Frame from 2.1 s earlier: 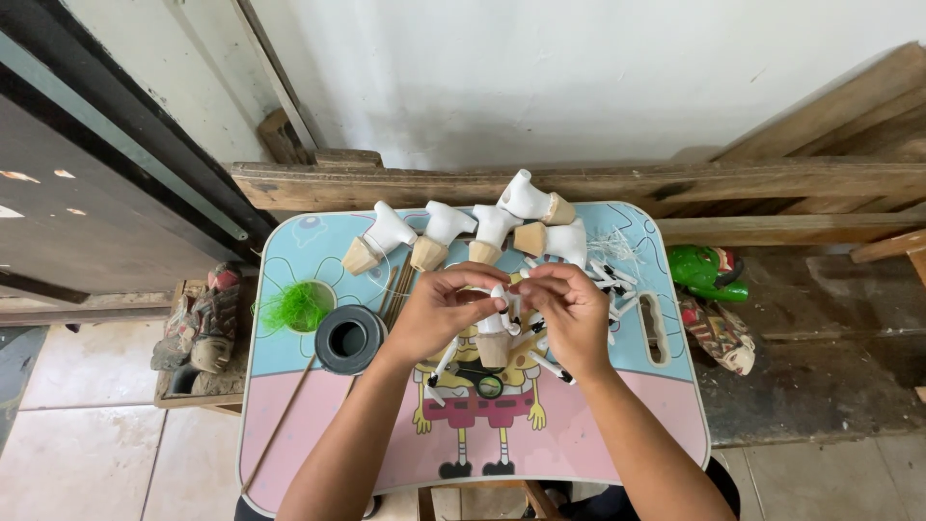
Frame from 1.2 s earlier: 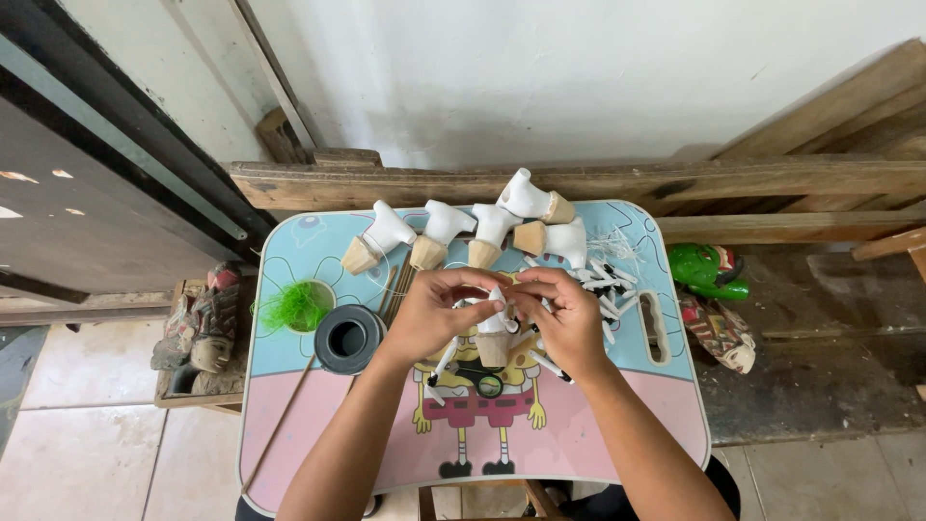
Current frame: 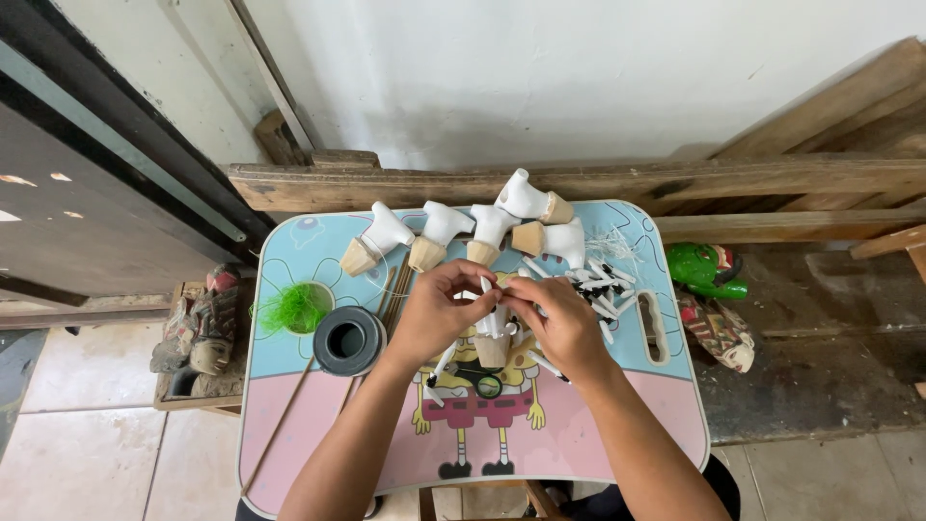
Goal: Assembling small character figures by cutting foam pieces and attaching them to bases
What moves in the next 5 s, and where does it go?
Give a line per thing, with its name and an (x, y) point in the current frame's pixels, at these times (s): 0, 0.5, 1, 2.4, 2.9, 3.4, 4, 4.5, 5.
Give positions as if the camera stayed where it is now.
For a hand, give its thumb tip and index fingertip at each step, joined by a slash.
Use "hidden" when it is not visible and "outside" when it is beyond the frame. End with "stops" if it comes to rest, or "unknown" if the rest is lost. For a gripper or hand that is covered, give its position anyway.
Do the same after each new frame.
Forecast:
jointed white and black puppet arm: (491, 305) (493, 308) (496, 310) (493, 308) (493, 309) (497, 307) (504, 312) stops
left hand: (499, 297)/(494, 281) (503, 300)/(497, 283) (504, 309)/(495, 291) (497, 295)/(488, 284) (499, 294)/(490, 285) (499, 297)/(495, 278) (515, 312)/(508, 283) (515, 315)/(512, 288) (515, 316)/(511, 290)
right hand: (508, 296)/(505, 281) (510, 296)/(508, 279) (515, 297)/(508, 275) (516, 290)/(512, 290) (512, 286)/(513, 286) (514, 290)/(514, 292) (516, 299)/(515, 305) stops

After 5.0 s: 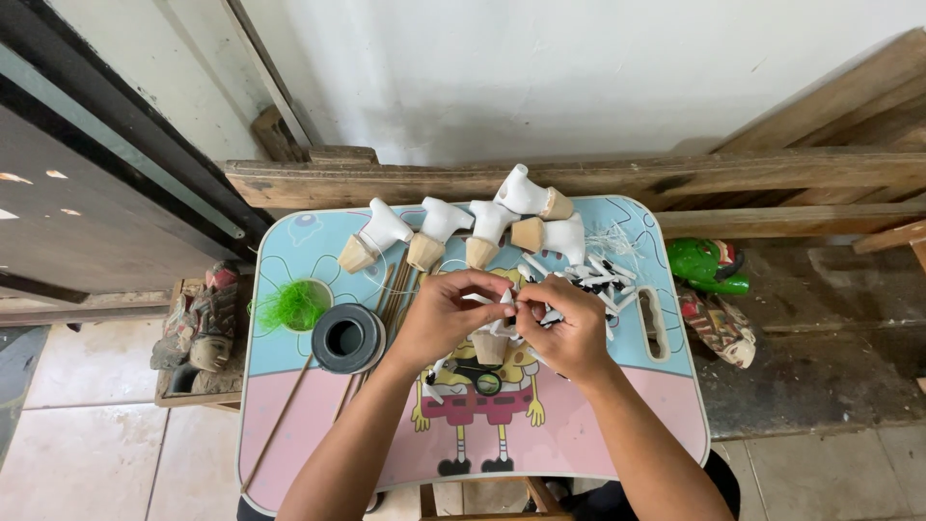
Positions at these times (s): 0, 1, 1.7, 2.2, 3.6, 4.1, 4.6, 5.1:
right hand: (517, 298)/(518, 306) (521, 303)/(518, 311) (521, 299)/(522, 305) (516, 298)/(520, 303) (520, 295)/(518, 287) stops

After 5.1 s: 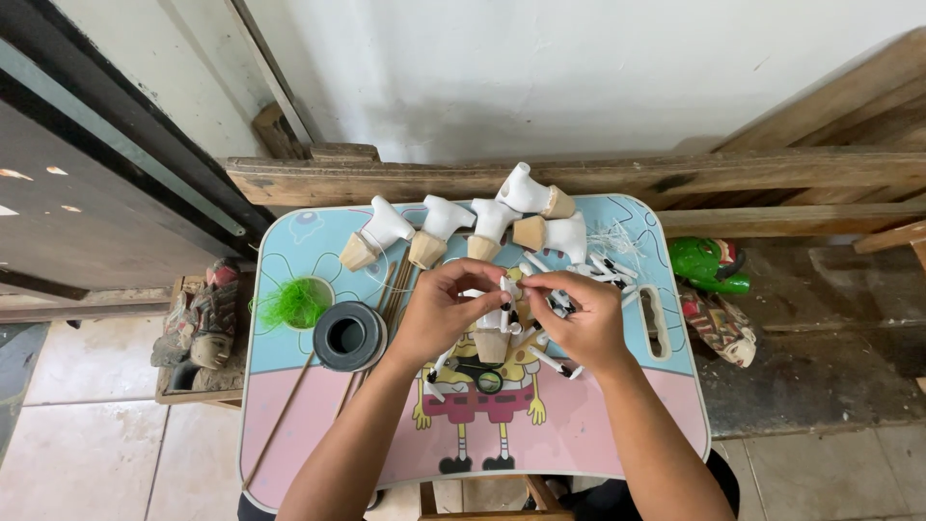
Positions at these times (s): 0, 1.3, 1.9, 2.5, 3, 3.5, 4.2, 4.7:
jointed white and black puppet arm: (505, 307) (510, 308) (512, 304) (526, 308) (527, 307) (533, 314) (547, 310) (555, 326)
left hand: (510, 299)/(505, 275) (509, 294)/(510, 279) (505, 284)/(507, 276) (511, 292)/(510, 282) (514, 292)/(513, 285) (501, 294)/(501, 270) (511, 334)/(504, 267) (510, 367)/(504, 274)
right hand: (527, 288)/(522, 284) (524, 294)/(517, 280) (509, 301)/(513, 271) (521, 299)/(512, 276) (514, 302)/(508, 281) (527, 286)/(526, 281) (548, 266)/(545, 262) (554, 283)/(552, 279)

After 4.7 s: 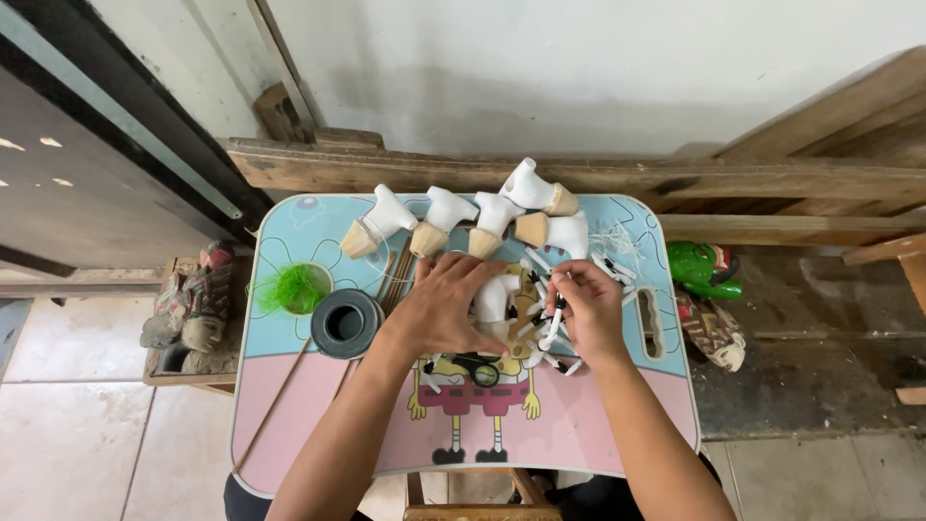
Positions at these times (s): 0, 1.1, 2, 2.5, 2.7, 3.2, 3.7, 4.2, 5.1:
white puppet torso with wooden base: (495, 304) (504, 287) stops
jointed white and black puppet arm: (554, 321) (539, 338) (537, 335) (538, 334) (537, 334) (538, 333) (538, 333) (537, 333) (532, 325)
left hand: (509, 360)/(506, 267) (508, 307)/(510, 255) stops
right hand: (555, 279)/(553, 275) (545, 282)/(545, 280) (536, 277)/(538, 278) (536, 275)/(538, 275) (537, 275)/(537, 275) (536, 277)/(536, 275) (535, 278)/(535, 278) (535, 278)/(533, 276) (530, 283)/(538, 266)

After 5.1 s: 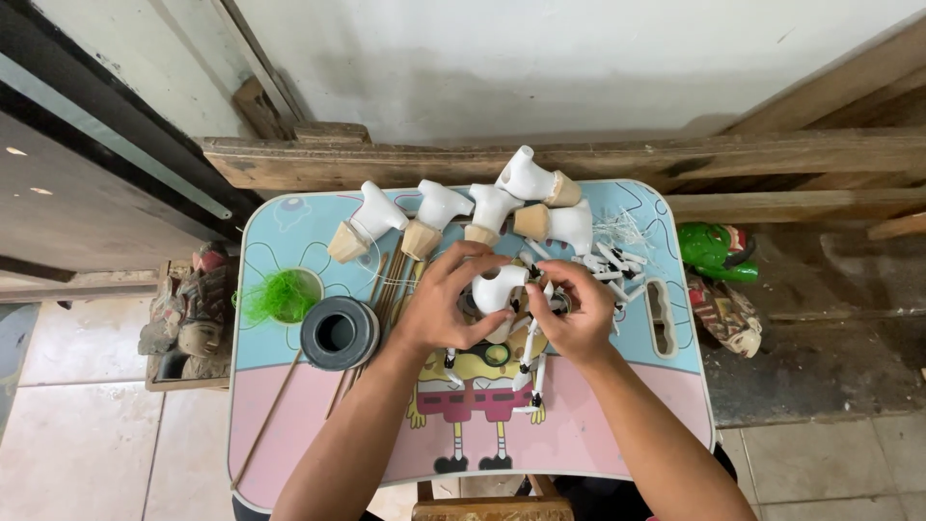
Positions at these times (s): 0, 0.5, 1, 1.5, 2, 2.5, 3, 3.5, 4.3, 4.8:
jointed white and black puppet arm: (534, 329) (524, 324) (520, 321) (524, 317) (521, 318) (524, 318) (524, 317) (518, 319) (517, 321) (509, 337)
left hand: (513, 313)/(509, 261) (511, 312)/(509, 258) (510, 310)/(505, 256) (509, 308)/(505, 254) (508, 307)/(505, 254) (510, 306)/(507, 254) (508, 308)/(505, 253) (506, 308)/(506, 254) (502, 320)/(500, 266) (500, 328)/(500, 274)
right hand: (530, 283)/(538, 266) (540, 287)/(550, 268) (543, 281)/(548, 274) (532, 276)/(534, 272) (541, 277)/(543, 271) (536, 280)/(544, 264) (544, 274)/(548, 269) (536, 275)/(548, 273) (541, 270)/(532, 261) (504, 298)/(498, 289)

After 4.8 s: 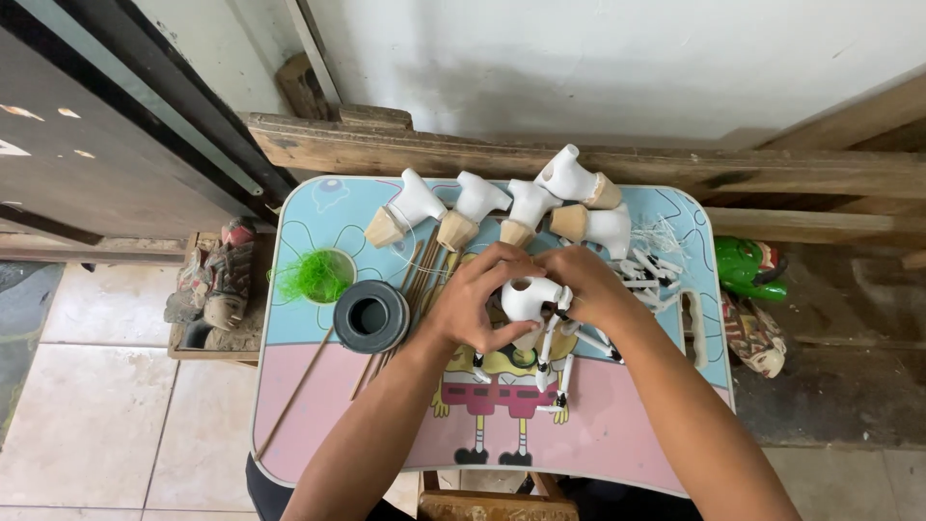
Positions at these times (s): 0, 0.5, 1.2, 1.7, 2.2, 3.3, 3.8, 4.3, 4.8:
right hand: (537, 295)/(532, 286) (550, 321)/(551, 298) (616, 282)/(611, 269) (539, 304)/(545, 300) (515, 304)/(525, 291) (514, 225)/(507, 215) (458, 191)/(441, 177) (447, 204)/(407, 178) (437, 208)/(403, 187)

